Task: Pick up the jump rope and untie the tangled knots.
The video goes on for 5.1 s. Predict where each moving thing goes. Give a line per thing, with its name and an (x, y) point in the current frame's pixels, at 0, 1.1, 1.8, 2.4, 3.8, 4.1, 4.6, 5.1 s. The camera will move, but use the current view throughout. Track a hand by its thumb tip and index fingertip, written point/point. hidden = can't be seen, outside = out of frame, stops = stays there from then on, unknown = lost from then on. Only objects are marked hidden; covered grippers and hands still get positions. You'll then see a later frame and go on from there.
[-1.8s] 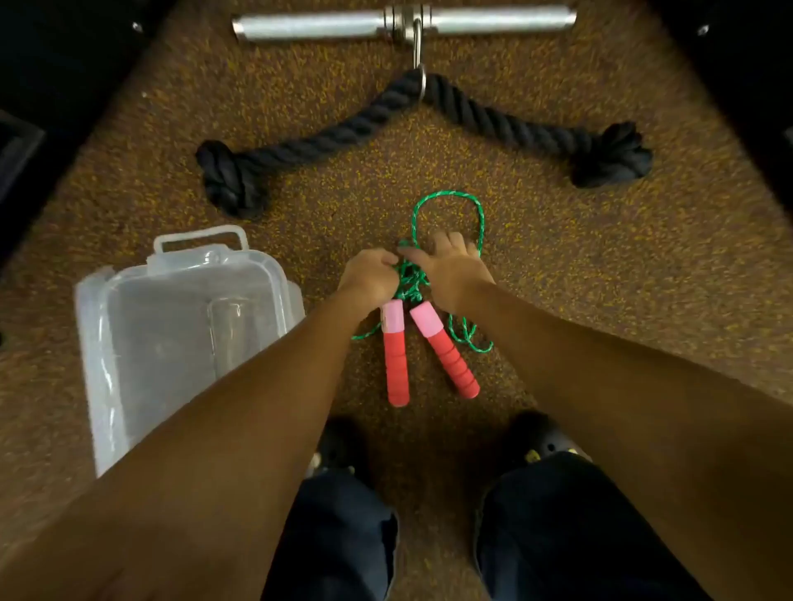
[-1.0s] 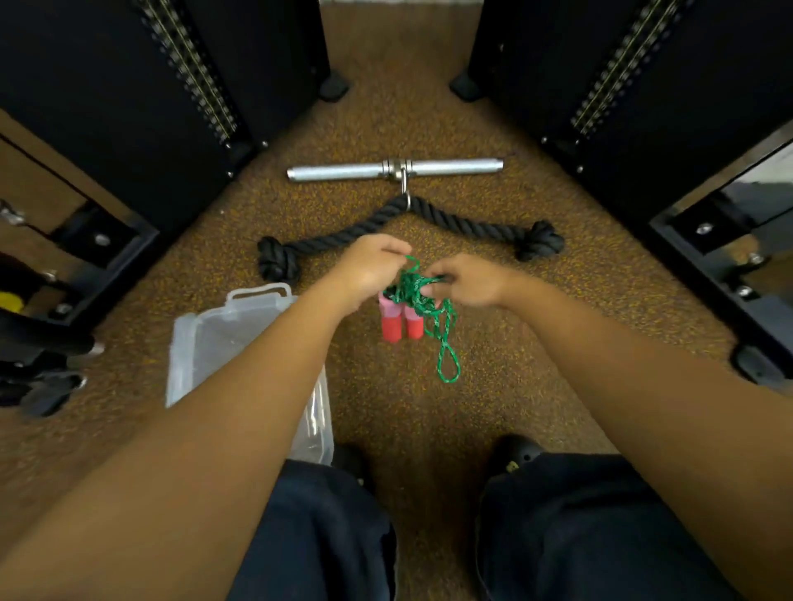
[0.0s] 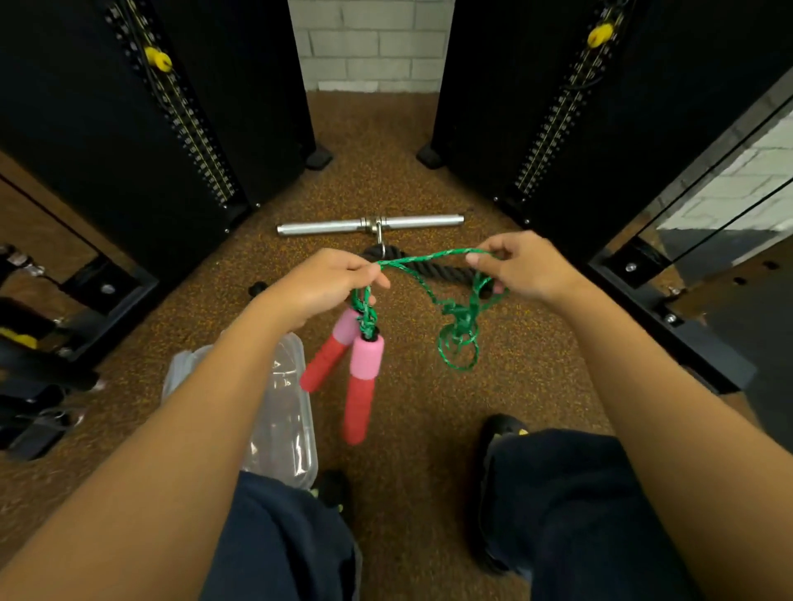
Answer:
green jump rope with red and pink handles: (369, 320) (428, 322) (413, 305) (428, 303) (434, 324) (426, 336) (432, 335) (425, 323)
left hand: (380, 267)/(392, 288) (426, 304)/(422, 301) (415, 255)/(410, 248) (371, 233)/(370, 225) (258, 198)/(269, 191) (317, 229)/(318, 224) (454, 315)/(456, 325) (410, 209)/(427, 220)
right hand: (463, 253)/(467, 262) (482, 238)/(468, 254) (417, 276)/(427, 278) (519, 299)/(522, 286) (498, 289)/(493, 281) (478, 272)/(477, 280) (448, 200)/(445, 220) (421, 320)/(409, 312)

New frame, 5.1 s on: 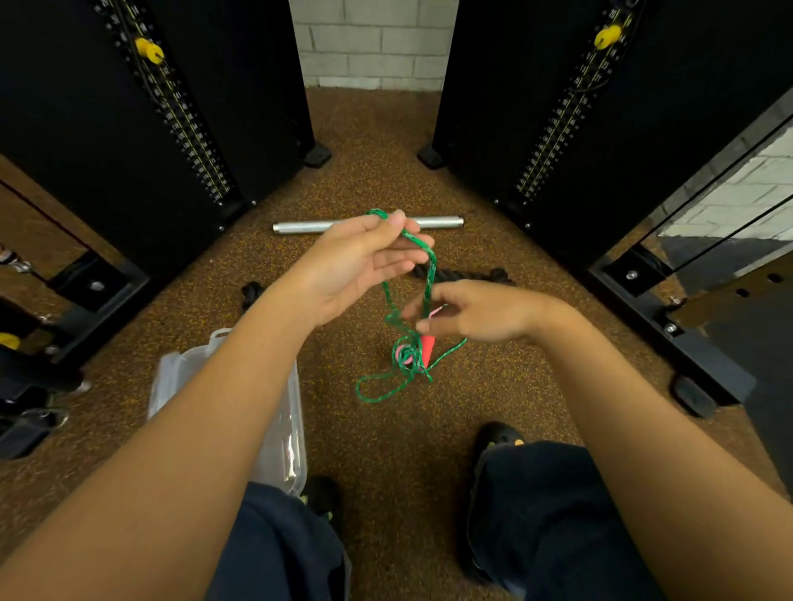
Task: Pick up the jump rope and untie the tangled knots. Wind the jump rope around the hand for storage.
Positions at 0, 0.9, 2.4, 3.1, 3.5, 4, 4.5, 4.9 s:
green jump rope with red and pink handles: (418, 335) (418, 341) (465, 330) (433, 330) (404, 359) (399, 345) (397, 373) (406, 324)
left hand: (405, 216)/(422, 228) (416, 292)/(421, 308) (340, 266)/(330, 252) (447, 284)/(456, 281) (418, 255)/(437, 275) (417, 242)/(439, 250) (452, 275)/(486, 324) (417, 213)/(469, 229)
right hand: (415, 331)/(402, 321) (431, 264)/(411, 262) (453, 276)/(469, 270) (420, 281)/(434, 270) (380, 351)/(387, 313) (390, 362)/(405, 346) (421, 231)/(410, 243) (420, 274)/(423, 295)

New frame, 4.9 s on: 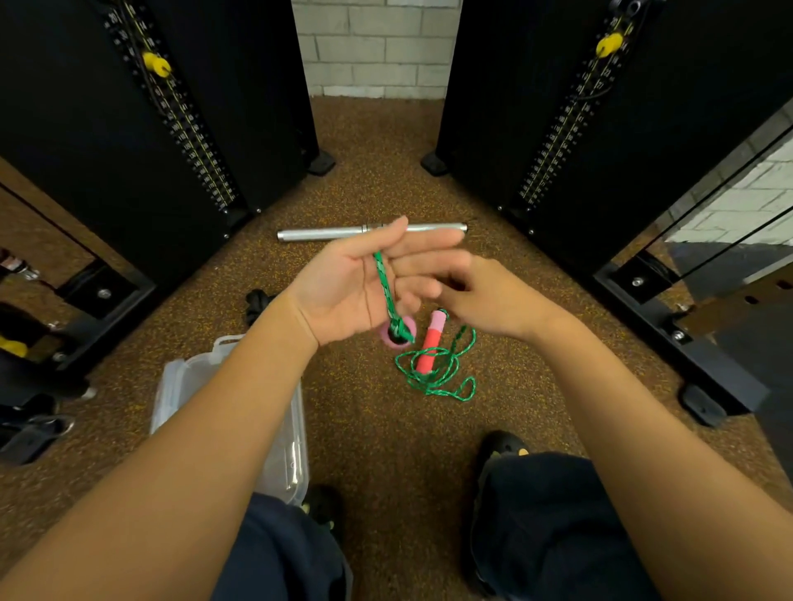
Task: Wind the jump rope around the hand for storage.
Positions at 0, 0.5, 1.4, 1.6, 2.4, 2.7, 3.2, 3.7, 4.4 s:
green jump rope with red and pink handles: (404, 335) (378, 321) (409, 346) (408, 339) (397, 316) (368, 282) (404, 346) (403, 312) (398, 309)
left hand: (414, 225)/(466, 240) (370, 209)/(412, 222) (426, 237)/(444, 319) (428, 238)/(457, 284) (369, 194)/(413, 172) (345, 190)/(378, 180) (432, 233)/(424, 339) (401, 214)/(448, 218) (408, 255)/(414, 223)
right hand: (419, 283)/(422, 305) (386, 308)/(406, 321) (412, 252)/(415, 262) (413, 274)/(393, 277) (399, 277)/(407, 296) (392, 293)/(395, 296) (404, 275)/(431, 268) (415, 272)/(412, 289) (420, 291)/(405, 285)

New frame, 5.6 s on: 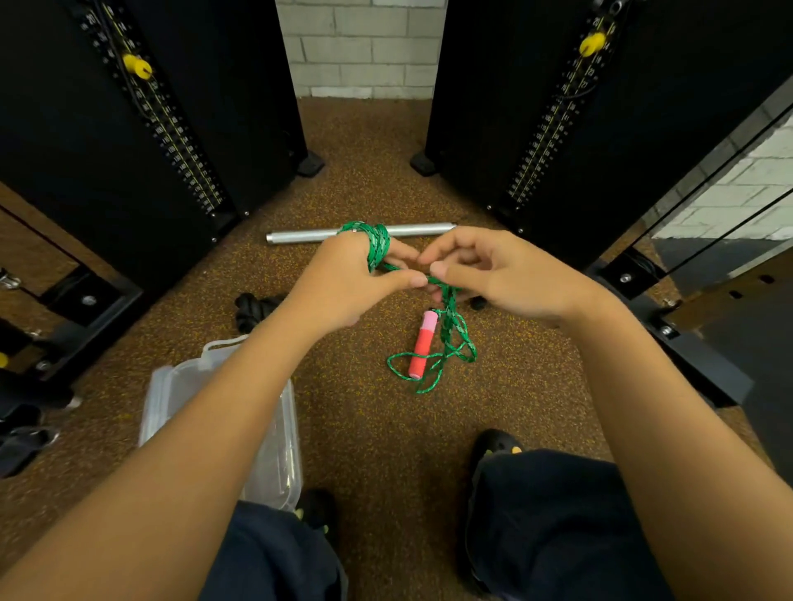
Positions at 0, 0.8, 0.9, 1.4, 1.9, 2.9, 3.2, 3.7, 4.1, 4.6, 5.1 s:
green jump rope with red and pink handles: (440, 307) (402, 259) (400, 264) (383, 310) (389, 259) (412, 327) (406, 302) (389, 298) (399, 269) (423, 255) (401, 254)
left hand: (424, 274)/(425, 254) (339, 199)/(348, 235) (360, 207)/(365, 245) (375, 204)/(383, 245) (363, 234)/(379, 239) (428, 225)/(481, 314) (425, 223)/(462, 239) (395, 244)/(414, 220) (442, 275)/(437, 303) (410, 240)/(412, 274) (366, 209)/(363, 231)
right hand: (431, 270)/(417, 268) (490, 288)/(480, 289) (469, 306)/(466, 293) (385, 284)/(390, 293) (457, 259)/(453, 258) (430, 239)/(454, 248) (432, 277)/(416, 280) (405, 302)/(405, 306) (425, 276)/(423, 240) (421, 297)/(427, 261) (455, 307)/(476, 332)

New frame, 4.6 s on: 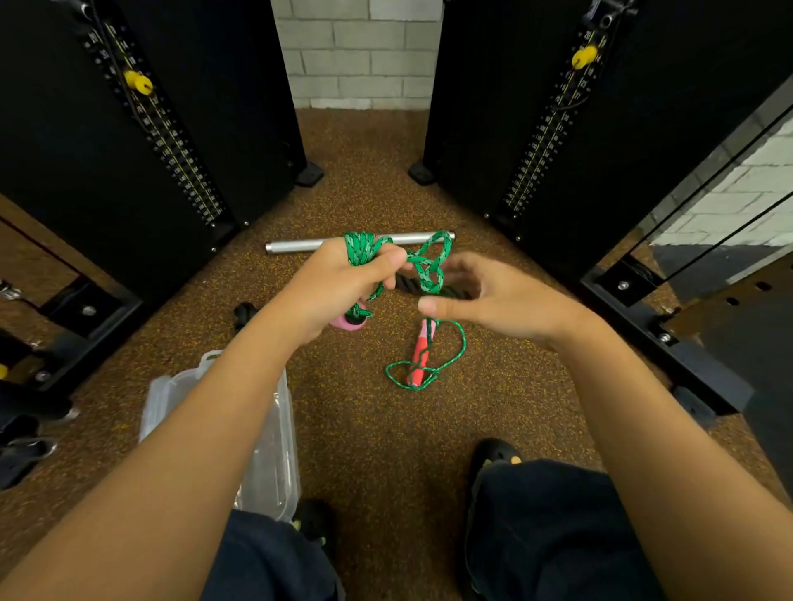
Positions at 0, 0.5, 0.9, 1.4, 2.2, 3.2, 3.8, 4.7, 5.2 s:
green jump rope with red and pink handles: (415, 266) (394, 266) (400, 277) (406, 271) (410, 274) (370, 259) (389, 268) (368, 281) (394, 265)
left hand: (402, 252)/(404, 286) (359, 222)/(357, 243) (386, 234)/(395, 261) (388, 249)/(384, 259) (414, 265)/(404, 279) (347, 204)/(361, 227) (420, 294)/(426, 274) (339, 205)/(348, 229) (419, 278)/(428, 273)
right hand: (412, 309)/(421, 272) (449, 317)/(469, 342) (427, 273)/(414, 272) (420, 281)/(432, 278) (426, 273)/(430, 282) (424, 261)/(428, 273) (418, 272)/(423, 281) (427, 279)/(429, 287) (421, 272)/(427, 280)

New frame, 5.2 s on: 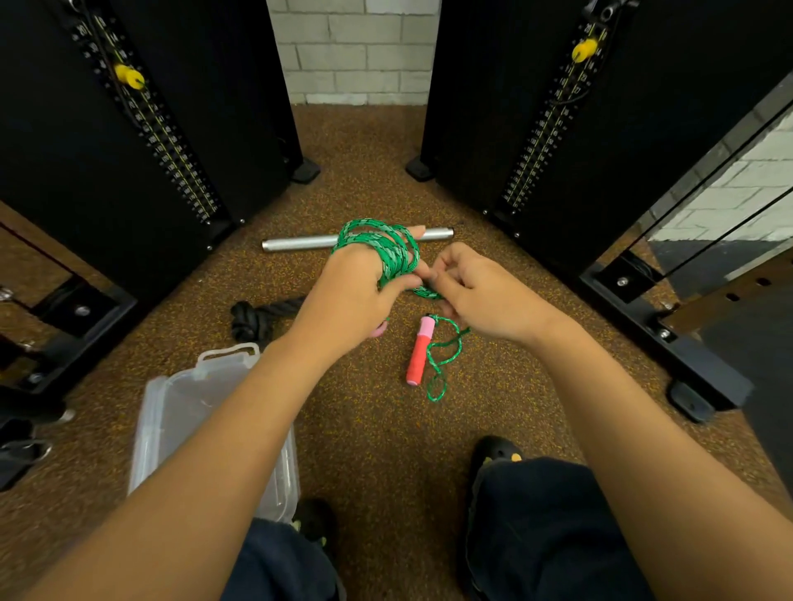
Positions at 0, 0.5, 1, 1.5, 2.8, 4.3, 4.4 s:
green jump rope with red and pink handles: (394, 263) (371, 258) (398, 271) (402, 268) (406, 280) (402, 270) (401, 282)
left hand: (420, 277)/(429, 271) (340, 199)/(348, 219) (423, 288)/(448, 262) (426, 288)/(424, 278) (433, 291)/(424, 283) (419, 267)/(415, 270) (422, 250)/(426, 256)
right hand: (422, 270)/(428, 278) (437, 266)/(444, 275) (432, 269)/(433, 273) (424, 269)/(429, 281) (428, 269)/(432, 279) (436, 260)/(443, 273) (438, 256)/(444, 269)

